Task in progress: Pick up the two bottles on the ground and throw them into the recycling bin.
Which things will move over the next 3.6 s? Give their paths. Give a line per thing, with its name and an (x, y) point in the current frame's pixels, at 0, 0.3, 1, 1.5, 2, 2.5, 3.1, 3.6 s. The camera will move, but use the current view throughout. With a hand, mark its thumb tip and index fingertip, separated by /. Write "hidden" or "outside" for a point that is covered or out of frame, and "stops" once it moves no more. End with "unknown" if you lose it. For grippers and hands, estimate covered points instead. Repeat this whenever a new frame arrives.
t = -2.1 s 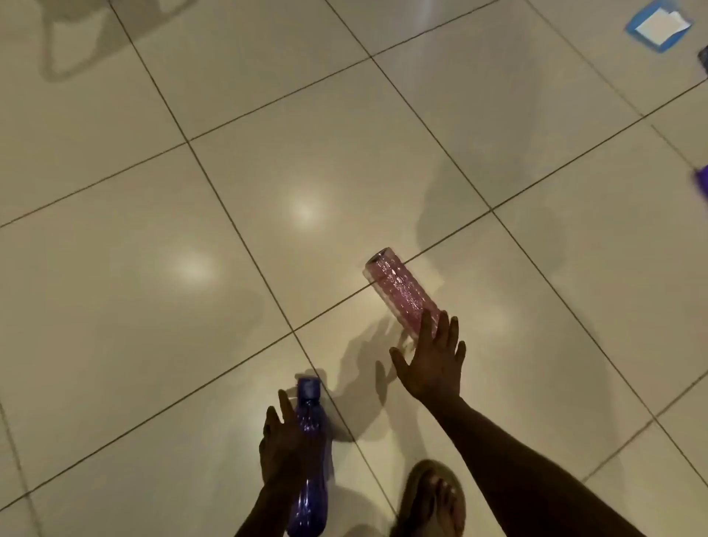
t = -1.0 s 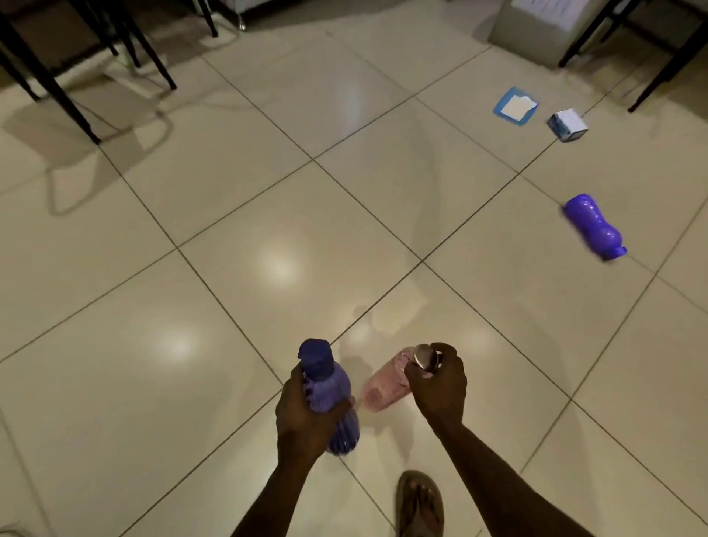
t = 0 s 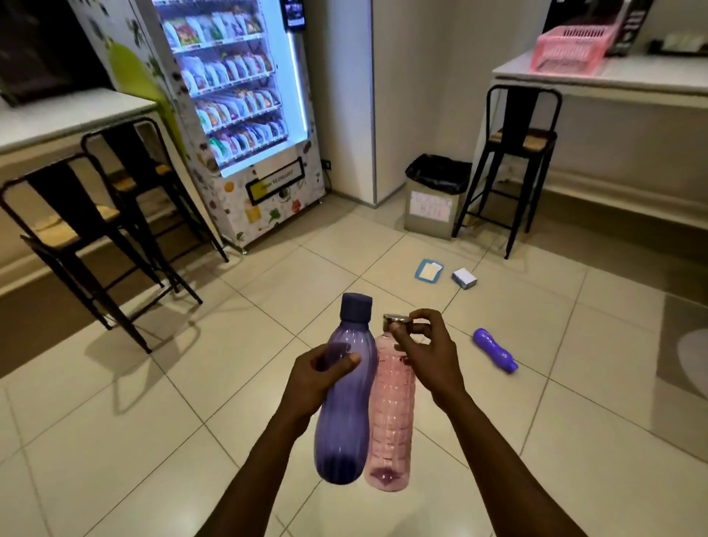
dark purple curvy flip-cap bottle: (346, 393) (372, 328) (373, 212) (384, 171) (379, 143) (382, 114) (407, 113) (420, 123)
pink textured bottle with metal cap: (392, 406) (416, 351) (408, 235) (405, 181) (399, 160) (398, 131) (418, 128) (429, 133)
left hand: (360, 355)/(353, 343) (377, 297)/(388, 306) (375, 184)/(399, 201) (381, 155)/(401, 170) (374, 126)/(391, 141) (383, 101)/(396, 117) (412, 107)/(413, 119) (424, 119)/(424, 128)
right hand: (395, 323)/(411, 314) (418, 268)/(433, 271) (416, 168)/(418, 187) (410, 146)/(412, 152) (396, 135)/(399, 136) (396, 123)/(403, 122) (417, 122)/(421, 128) (430, 128)/(428, 135)

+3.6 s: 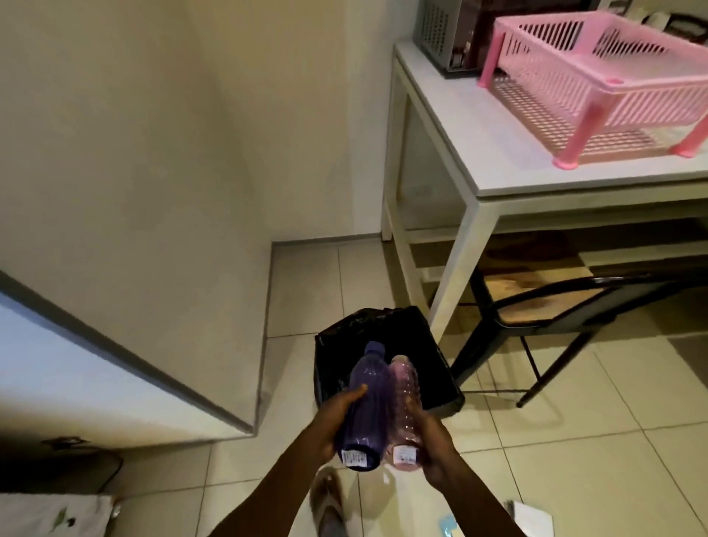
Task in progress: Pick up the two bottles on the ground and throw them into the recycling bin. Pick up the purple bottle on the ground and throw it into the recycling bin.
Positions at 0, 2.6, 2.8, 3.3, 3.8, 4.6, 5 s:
left hand: (372, 389)/(372, 394) outside outside outside outside outside outside
right hand: (399, 399)/(393, 405) outside outside outside outside outside outside

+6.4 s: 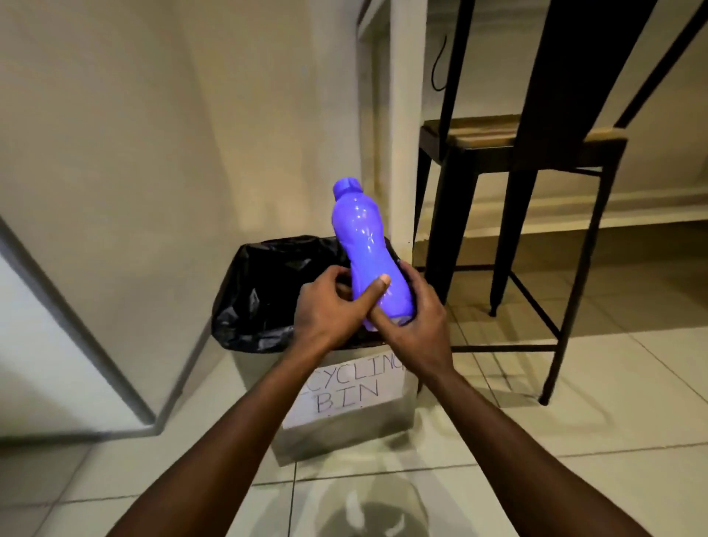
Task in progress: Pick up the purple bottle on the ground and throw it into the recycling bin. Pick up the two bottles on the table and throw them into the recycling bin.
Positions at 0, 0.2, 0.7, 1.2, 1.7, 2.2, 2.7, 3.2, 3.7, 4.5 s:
bright violet opaque bottle: (371, 255) (363, 272) (340, 311) hidden hidden hidden hidden hidden hidden hidden
left hand: (383, 276)/(357, 286) (365, 257)/(350, 297) (344, 290)/(341, 307) (355, 304)/(342, 298) (451, 332)/(425, 300) (647, 229)/(558, 205) unknown
right hand: (370, 304)/(400, 266) (369, 277)/(390, 258) (345, 297)/(354, 297) (359, 321)/(364, 299) (457, 340)/(468, 301) (635, 248)/(651, 207) unknown

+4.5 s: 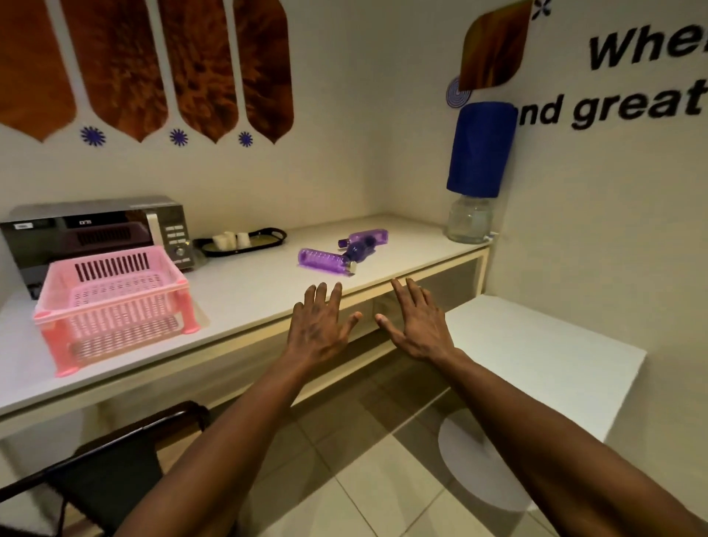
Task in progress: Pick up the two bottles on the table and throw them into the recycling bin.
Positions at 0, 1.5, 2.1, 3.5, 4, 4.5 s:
purple textured bottle with metal cap: (326, 261) (326, 261) (324, 259) (259, 330) (247, 516) outside
dark purple curvy flip-cap bottle: (360, 250) (360, 250) (357, 249) (296, 291) (292, 396) outside
left hand: (358, 314)/(336, 285) (339, 270)/(337, 249) (336, 259)/(329, 249) (287, 295)/(279, 304) (300, 428)/(287, 442) outside
right hand: (378, 315)/(394, 277) (347, 248)/(347, 228) (357, 256)/(347, 243) (299, 290)/(283, 292) (296, 388)/(272, 400) (189, 527)/outside

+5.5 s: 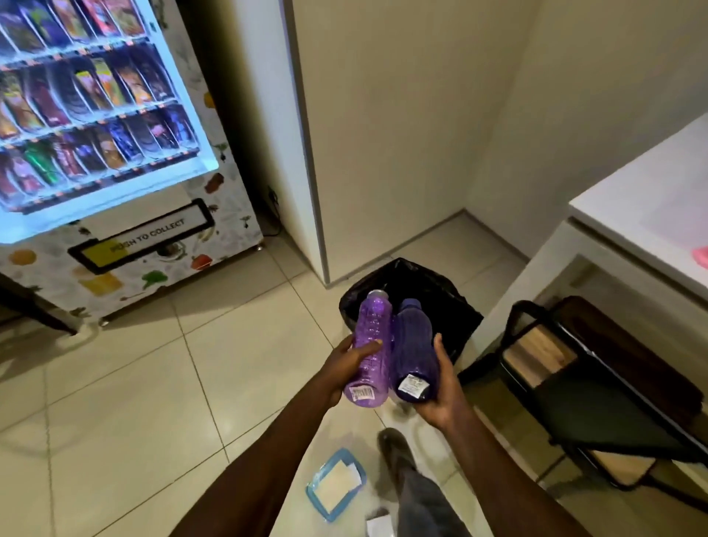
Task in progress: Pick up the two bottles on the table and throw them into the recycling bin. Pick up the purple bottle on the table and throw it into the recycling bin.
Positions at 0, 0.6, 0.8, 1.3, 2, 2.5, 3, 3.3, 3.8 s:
purple textured bottle with metal cap: (371, 349) (394, 321) (391, 332) (390, 332) (390, 332) (390, 332) hidden hidden hidden
dark purple curvy flip-cap bottle: (413, 351) (408, 315) (406, 333) (407, 318) hidden hidden hidden hidden hidden
left hand: (382, 345)/(373, 338) (399, 298)/(389, 301) (400, 313)/(392, 318) (402, 324)/(398, 326) (367, 285)/(364, 269) (420, 273)/(418, 225) outside outside unknown
right hand: (423, 332)/(395, 338) (418, 312)/(405, 318) (413, 333)/(407, 340) (412, 335)/(410, 337) (386, 278)/(395, 272) (432, 302)/(463, 267) outside unknown

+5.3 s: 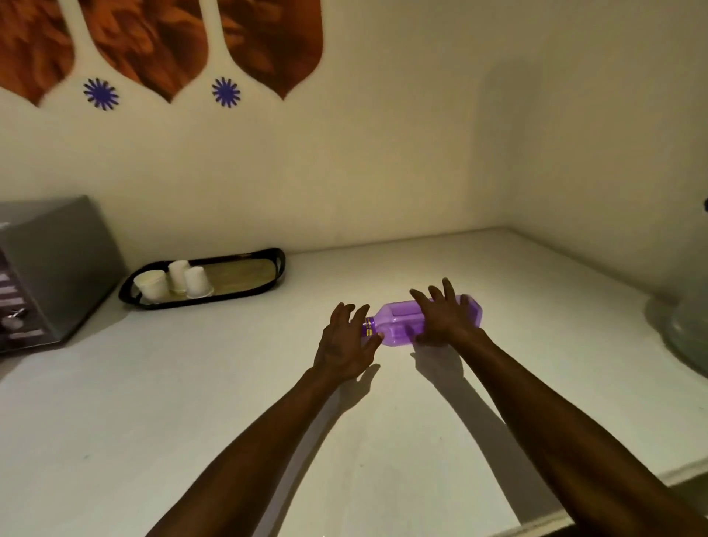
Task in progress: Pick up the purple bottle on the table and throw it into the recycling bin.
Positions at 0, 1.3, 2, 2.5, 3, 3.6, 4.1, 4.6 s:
square purple bottle with gold-striped cap: (423, 321) outside hidden hidden hidden hidden outside outside
right hand: (411, 338)/(414, 291) outside unknown

